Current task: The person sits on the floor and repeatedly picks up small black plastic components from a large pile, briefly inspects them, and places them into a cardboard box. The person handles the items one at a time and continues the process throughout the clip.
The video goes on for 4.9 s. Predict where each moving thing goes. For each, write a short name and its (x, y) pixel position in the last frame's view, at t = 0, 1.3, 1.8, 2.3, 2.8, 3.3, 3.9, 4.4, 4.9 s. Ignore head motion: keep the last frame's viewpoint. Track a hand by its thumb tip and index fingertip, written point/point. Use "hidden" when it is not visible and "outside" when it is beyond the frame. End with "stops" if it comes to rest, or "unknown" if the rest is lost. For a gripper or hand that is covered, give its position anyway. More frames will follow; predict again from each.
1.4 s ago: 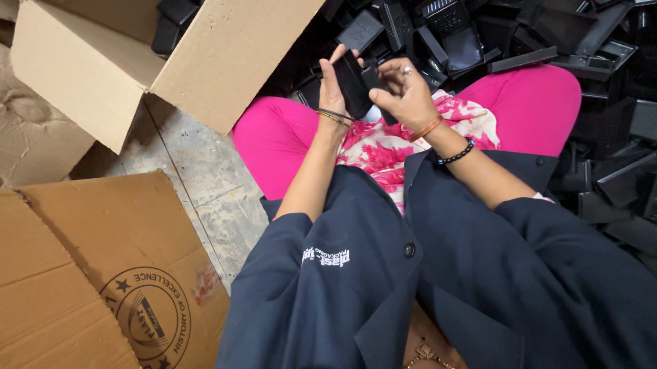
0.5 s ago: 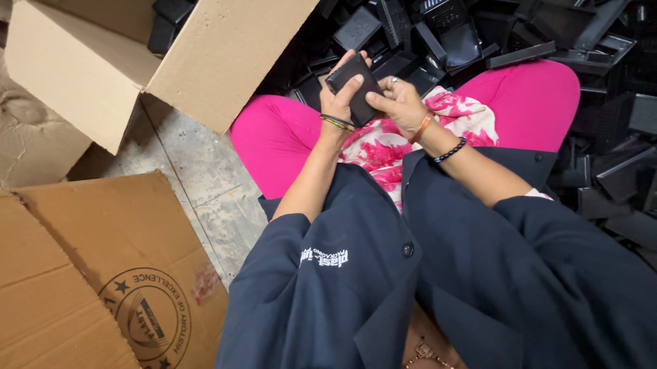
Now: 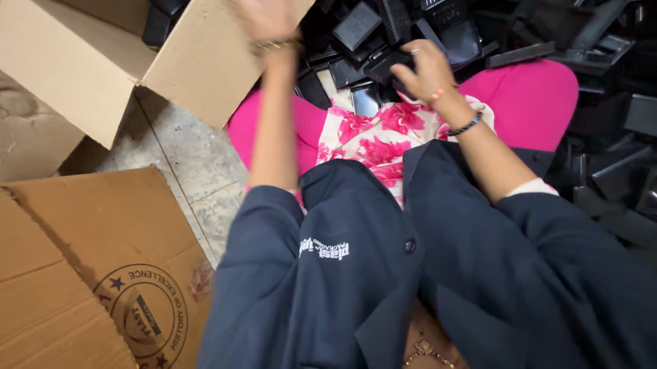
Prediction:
black ribbed plastic case lid: hidden hidden (476, 65) (460, 61) (462, 59) (385, 60) (377, 69) (369, 68) hidden
black plastic case tray: (366, 100) (366, 100) (366, 100) (362, 98) (354, 33) (364, 67) (368, 74) (365, 76) hidden
left hand: outside (354, 94)/(340, 85) (351, 87)/(342, 82) (353, 98)/(348, 91) (346, 42)/(346, 25) (354, 36)/(369, 42) (351, 39)/(368, 29) (334, 48)/(350, 55) unknown
right hand: (387, 64)/(399, 38) (444, 96)/(451, 53) (463, 50)/(488, 35) (456, 39)/(464, 32) (461, 37)/(464, 31) (371, 65)/(388, 32) (369, 62)/(377, 37) (370, 92)/(379, 70) (403, 39)/(416, 2)

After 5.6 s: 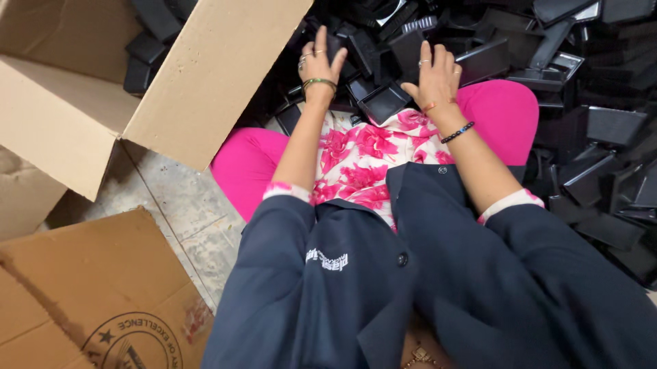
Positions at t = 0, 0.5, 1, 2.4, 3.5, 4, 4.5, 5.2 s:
black plastic case tray: (331, 49) (325, 88) (332, 96) (340, 113) hidden hidden hidden hidden
black plastic case lid: hidden hidden (362, 76) (342, 110) hidden hidden hidden hidden
black plastic case tray: hidden hidden hidden hidden (383, 67) (317, 76) (326, 115) (342, 110)
black plastic case half: hidden hidden hidden hidden (437, 73) (411, 74) hidden hidden
left hand: (349, 44)/(320, 15) (294, 65)/(328, 65) (306, 70)/(326, 58) (342, 111)/(331, 96) (392, 82)/(383, 34) (279, 86)/(299, 60) (299, 79)/(319, 74) (310, 80)/(340, 70)
right hand: (401, 78)/(422, 29) (385, 53)/(413, 12) (366, 65)/(374, 48) (344, 121)/(345, 103) (449, 42)/(448, 36) (392, 77)/(414, 43) (398, 77)/(409, 35) (352, 134)/(354, 102)

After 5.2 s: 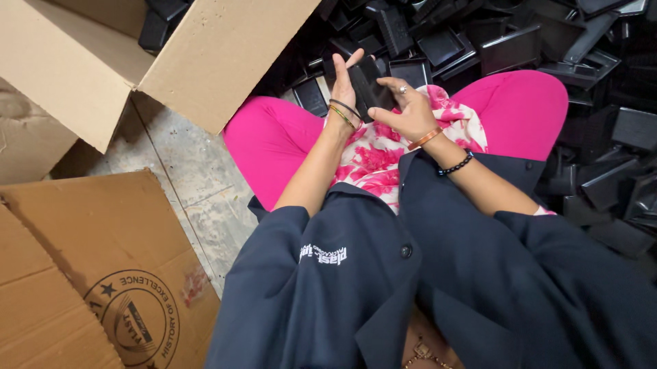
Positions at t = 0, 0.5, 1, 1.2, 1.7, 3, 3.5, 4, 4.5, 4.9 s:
black plastic case lid: (374, 84) (361, 91) hidden hidden hidden hidden hidden hidden hidden hidden
black ribbed plastic case lid: hidden hidden hidden hidden (446, 69) (358, 71) (355, 70) hidden hidden hidden
glossy black plastic case tray: hidden hidden hidden hidden hidden hidden hidden hidden (351, 80) (333, 68)
left hand: (333, 54)/(363, 47) (363, 86)/(360, 63) outside (353, 59)/(343, 48) (355, 68)/(339, 79) (326, 51)/(352, 49) (318, 48)/(344, 55) unknown
right hand: (371, 114)/(376, 81) (374, 104)/(375, 92) (375, 95)/(374, 46) (387, 95)/(384, 62) (439, 85)/(461, 62) (356, 95)/(364, 62) (365, 98)/(373, 77) (353, 77)/(353, 79) (366, 91)/(372, 92) (346, 93)/(348, 95)

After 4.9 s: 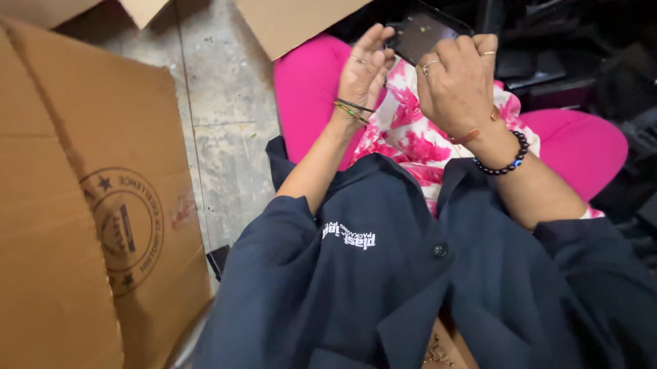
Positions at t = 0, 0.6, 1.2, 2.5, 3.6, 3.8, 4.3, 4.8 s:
glossy black plastic case tray: (426, 36) (221, 71) (231, 123) hidden hidden hidden (266, 121) (378, 86)
black ribbed plastic case lid: hidden hidden hidden (341, 53) (193, 82) (223, 123) (253, 78) (426, 47)
left hand: (378, 59)/(378, 29) (200, 71)/(219, 56) (244, 112)/(200, 109) (328, 38)/(332, 13) (212, 85)/(170, 72) (239, 125)/(202, 113) (244, 83)/(238, 64) (393, 39)/(398, 44)
right hand: (426, 69)/(427, 72) (254, 93)/(246, 78) (358, 56)/(360, 37) (390, 59)/(399, 58) (352, 52)/(364, 54) (394, 64)/(398, 52) (390, 73)/(399, 62) (431, 59)/(456, 26)

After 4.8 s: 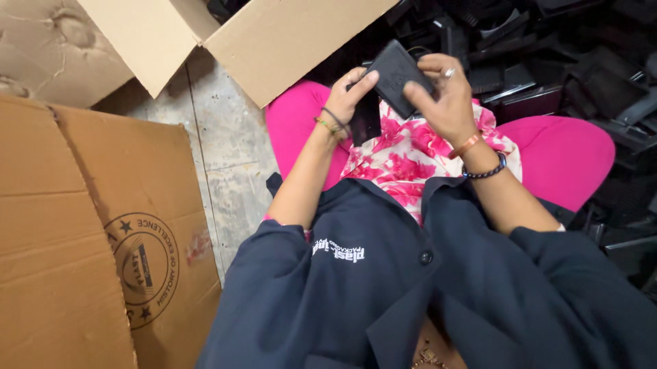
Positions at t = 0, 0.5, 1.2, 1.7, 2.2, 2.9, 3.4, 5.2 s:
glossy black plastic case tray: (364, 118) (390, 92) (397, 98) (398, 100) hidden hidden hidden hidden
black ribbed plastic case lid: (399, 79) (403, 76) (405, 97) (402, 93) hidden hidden hidden hidden
black plastic case lid: hidden hidden hidden hidden hidden (408, 56) (458, 49) hidden
left hand: (371, 76)/(377, 80) (371, 39)/(403, 39) (376, 51)/(407, 66) (396, 70)/(388, 74) outside (398, 62)/(396, 73) (367, 32)/(397, 32) (400, 32)/(398, 47)
right hand: (403, 89)/(421, 59) (406, 98)/(414, 69) (400, 118)/(409, 90) (411, 114)/(417, 120) (460, 84)/(477, 65) (407, 59)/(416, 53) (435, 56)/(459, 46) unknown

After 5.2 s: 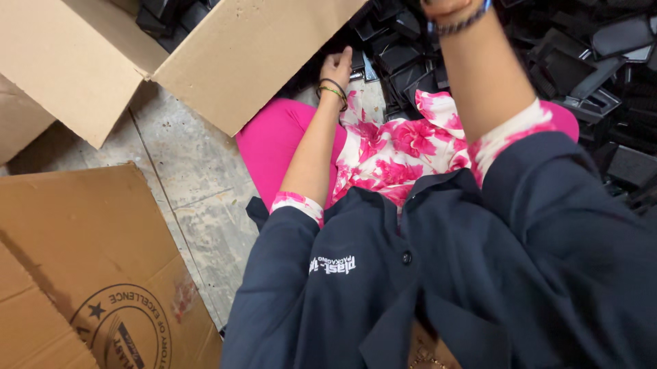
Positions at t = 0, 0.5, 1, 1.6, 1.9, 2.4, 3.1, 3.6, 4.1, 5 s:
black plastic case tray: hidden (352, 70) (344, 72) (368, 102) (364, 96) (357, 79) (358, 78) (356, 72) (359, 78) hidden
black plastic case lid: hidden hidden (402, 55) (381, 78) (377, 67) (372, 74) (369, 78) (365, 80) (363, 74) hidden
left hand: (354, 29)/(353, 43) (341, 36)/(364, 68) (351, 54)/(345, 44) (380, 66)/(385, 67) (352, 33)/(375, 44) (329, 32)/(370, 37) (339, 34)/(362, 32) (361, 47)/(360, 31) (361, 59)/(352, 50) (390, 86)/(383, 75)

